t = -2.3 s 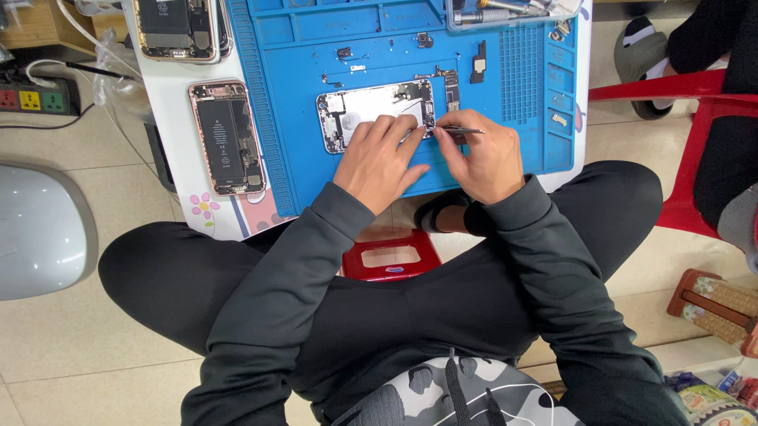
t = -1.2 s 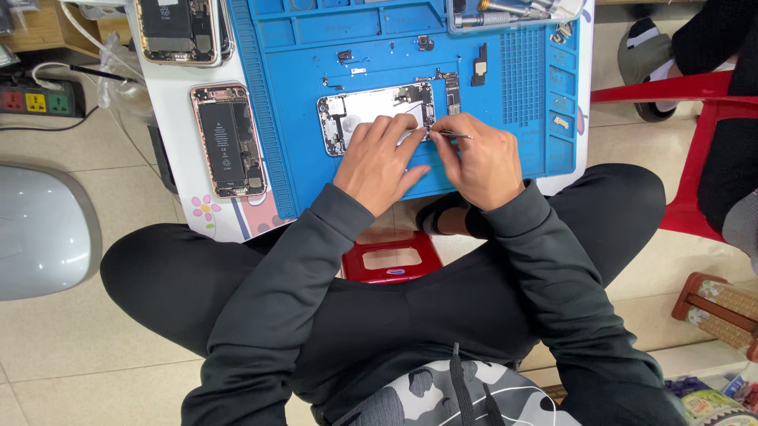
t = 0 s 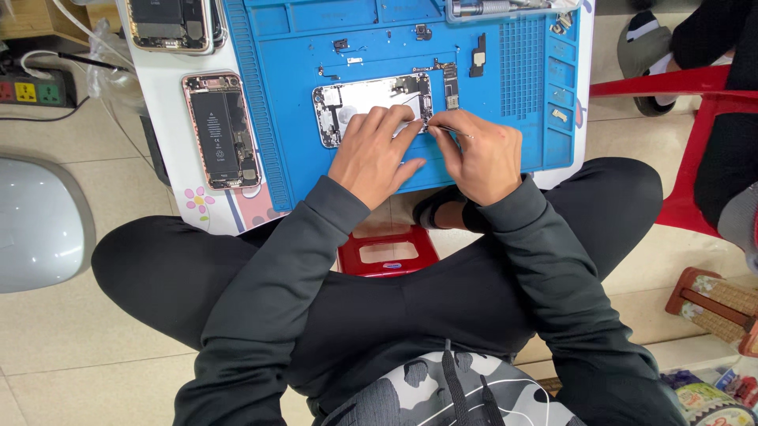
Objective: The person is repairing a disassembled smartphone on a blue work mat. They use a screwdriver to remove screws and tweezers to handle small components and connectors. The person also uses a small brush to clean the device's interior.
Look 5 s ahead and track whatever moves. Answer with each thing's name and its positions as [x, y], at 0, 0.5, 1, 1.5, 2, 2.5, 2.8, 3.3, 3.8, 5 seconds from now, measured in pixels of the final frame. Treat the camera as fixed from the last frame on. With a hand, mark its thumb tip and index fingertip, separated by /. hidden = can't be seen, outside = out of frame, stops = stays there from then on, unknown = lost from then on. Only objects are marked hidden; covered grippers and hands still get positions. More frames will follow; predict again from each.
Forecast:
curved metal tweezers: [454, 133] [451, 129] [457, 128] [455, 128] [459, 127] [468, 122] [478, 118] [483, 114] [486, 147] [477, 153]
left hand: [421, 159]/[418, 125] [424, 157]/[417, 125] [428, 156]/[416, 125] [429, 156]/[418, 124] [427, 156]/[418, 125] [426, 157]/[418, 124] [421, 148]/[418, 127] [419, 139]/[423, 142] [411, 126]/[416, 128] [410, 129]/[414, 129]
right hand: [435, 124]/[431, 124] [437, 123]/[432, 123] [439, 123]/[433, 123] [440, 123]/[433, 123] [442, 123]/[434, 124] [444, 121]/[436, 121] [444, 122]/[438, 123] [449, 128]/[444, 130] [444, 136]/[439, 136] [435, 140]/[431, 144]

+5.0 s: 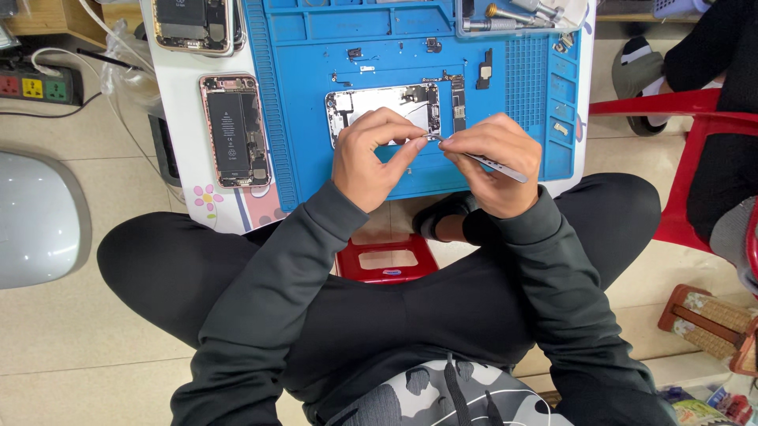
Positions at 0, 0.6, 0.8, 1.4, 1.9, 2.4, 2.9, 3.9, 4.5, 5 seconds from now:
curved metal tweezers: [486, 161] [425, 147] [389, 151] [377, 159] [381, 155] [412, 147] [405, 157] [545, 87] [537, 79] [537, 79]
silver precision screwdriver: [515, 15] [515, 15] [515, 15] [515, 15] [515, 15] [515, 15] [515, 15] [515, 15] [534, 5] hidden
tiny metal phone bracket: [431, 137] [390, 156] [380, 160] [348, 175] [347, 176] [362, 175] [362, 175] hidden hidden hidden
left hand: [420, 136]/[425, 136] [340, 110]/[335, 95] [342, 122]/[334, 109] [333, 132]/[340, 112] [334, 132]/[343, 111] [336, 133]/[342, 109] [335, 131]/[340, 109] [431, 167]/[420, 139] [430, 168]/[425, 137] [430, 166]/[425, 134]
right hand: [445, 147]/[441, 151] [390, 154]/[389, 152] [364, 167]/[360, 162] [354, 176]/[349, 170] [354, 174]/[351, 167] [384, 162]/[380, 158] [383, 170]/[378, 164] [548, 81]/[538, 72] [551, 11]/[556, 13] unknown

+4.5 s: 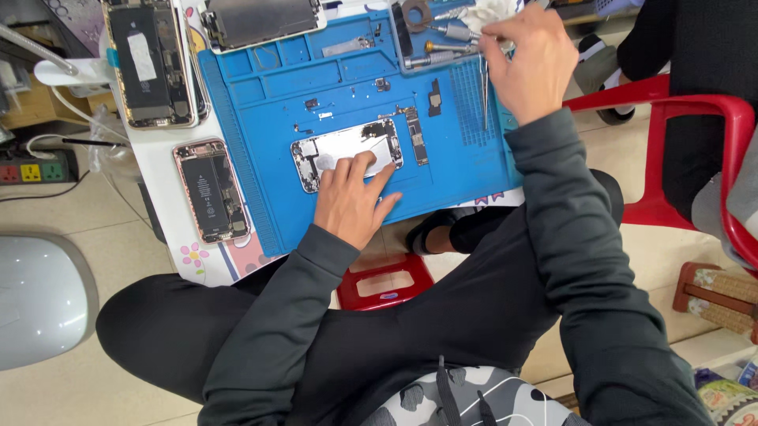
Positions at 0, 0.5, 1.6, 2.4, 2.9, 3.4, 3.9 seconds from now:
silver precision screwdriver: [467, 34] hidden [422, 150] [417, 155] [412, 161] stops

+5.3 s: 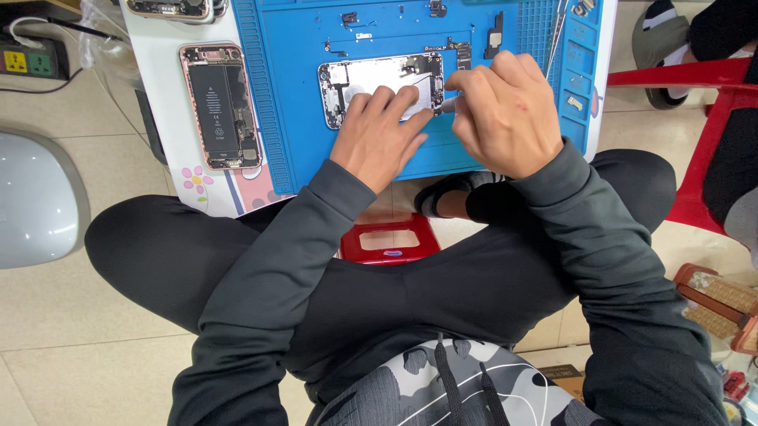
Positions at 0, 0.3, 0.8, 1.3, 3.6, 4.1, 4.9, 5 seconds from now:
curved metal tweezers: [557, 35] [557, 35] [557, 35] [557, 35] [557, 35] [554, 57] [505, 101] [491, 110]

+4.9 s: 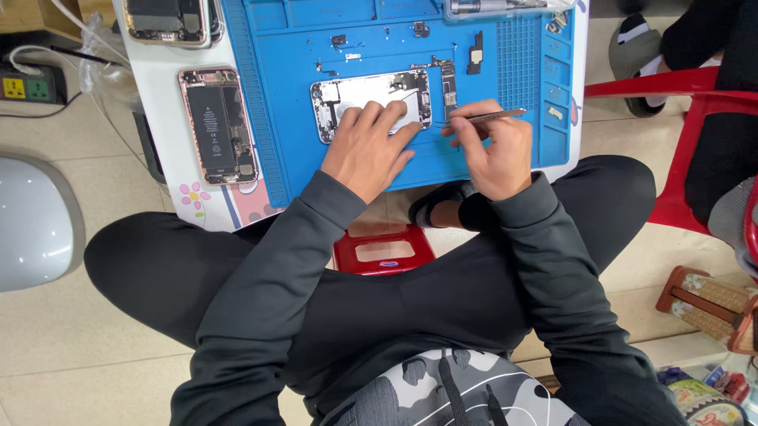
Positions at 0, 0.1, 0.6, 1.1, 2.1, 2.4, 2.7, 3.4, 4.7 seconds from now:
curved metal tweezers: [486, 116] [474, 124] [461, 128] [454, 128] [456, 132] [457, 133] [458, 139] [463, 147] [468, 133]
right hand: [462, 115]/[455, 117] [452, 120]/[447, 124] [440, 125]/[440, 124] [436, 126]/[436, 126] [439, 125]/[435, 128] [442, 127]/[436, 129] [441, 131]/[433, 131] [441, 131]/[432, 134] [449, 126]/[436, 127]

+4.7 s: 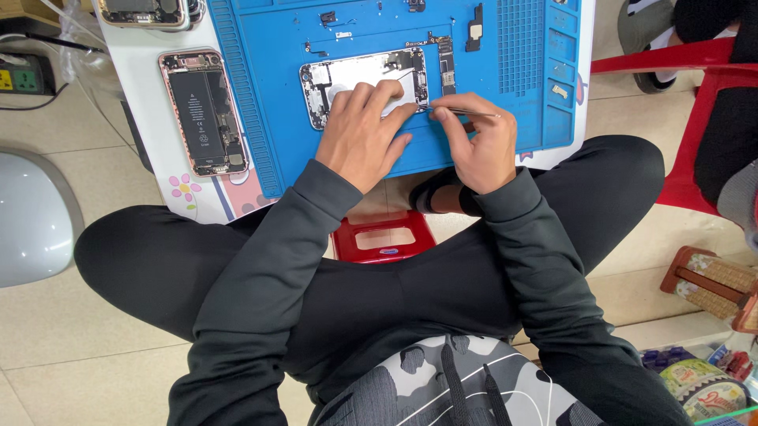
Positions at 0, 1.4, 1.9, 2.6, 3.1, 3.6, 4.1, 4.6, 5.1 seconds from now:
curved metal tweezers: [464, 112] [472, 104] [477, 103] [476, 146] [477, 148] [474, 152] [474, 154] [467, 143] [394, 144]
left hand: [408, 132]/[408, 112] [408, 130]/[411, 100] [410, 117]/[413, 115] [400, 107]/[408, 106] [407, 115]/[416, 113] [408, 120]/[418, 118] [410, 119]/[419, 119] [400, 114]/[413, 107] [335, 94]/[319, 60]
right hand: [445, 105]/[431, 107] [445, 104]/[435, 114] [447, 107]/[434, 114] [444, 133]/[452, 121] [440, 132]/[448, 126] [436, 133]/[441, 130] [434, 133]/[438, 135] [430, 126]/[434, 127] [361, 153]/[364, 151]

